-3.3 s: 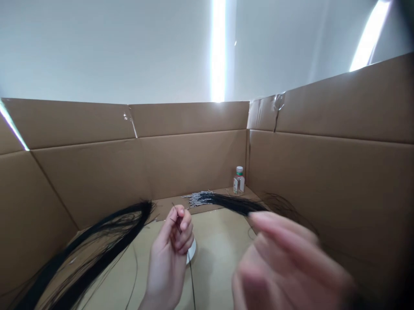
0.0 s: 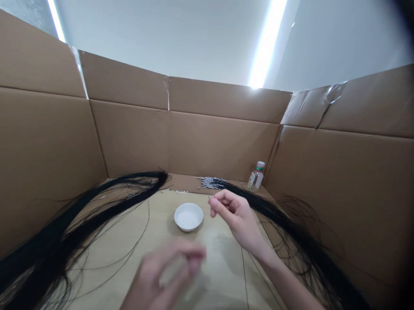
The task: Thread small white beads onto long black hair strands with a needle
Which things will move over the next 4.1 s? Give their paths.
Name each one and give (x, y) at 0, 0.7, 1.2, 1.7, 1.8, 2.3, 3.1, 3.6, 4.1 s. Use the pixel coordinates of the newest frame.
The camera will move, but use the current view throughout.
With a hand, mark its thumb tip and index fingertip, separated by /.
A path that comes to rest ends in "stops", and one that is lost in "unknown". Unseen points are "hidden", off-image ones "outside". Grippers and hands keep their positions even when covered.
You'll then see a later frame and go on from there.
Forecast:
thin black hair strand: (211, 200) (213, 194) (215, 191) (216, 189) (216, 189) (221, 194) (222, 200) stops
small white bead: hidden hidden hidden hidden hidden (205, 191) (214, 198) stops
left hand: (194, 252)/(199, 245) (203, 205)/(209, 209) (195, 203)/(192, 203) (196, 214)/(194, 211) (195, 214)/(192, 211) (207, 186)/(208, 189) (213, 198)/(214, 198) (215, 196)/(216, 197) (216, 198)/(220, 199)
right hand: (210, 197)/(213, 209) (203, 207)/(198, 215) (215, 184)/(215, 192) (217, 187)/(219, 195) (217, 187)/(219, 196) (223, 195)/(223, 199) (221, 202)/(222, 207) stops

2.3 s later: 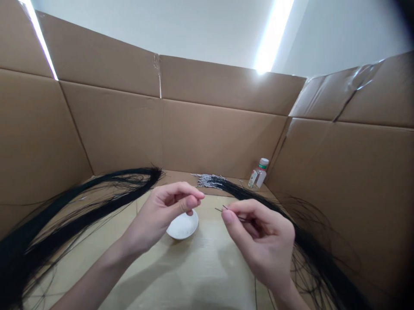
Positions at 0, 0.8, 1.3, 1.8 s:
thin black hair strand: (221, 210) (221, 218) stops
small white bead: (199, 202) (210, 215) (211, 214) (214, 213)
left hand: (200, 197)/(202, 200) (209, 215)/(211, 213) (212, 212)/(213, 212) (213, 213)/(218, 215)
right hand: (223, 211)/(222, 218) (220, 221)/(221, 231) stops

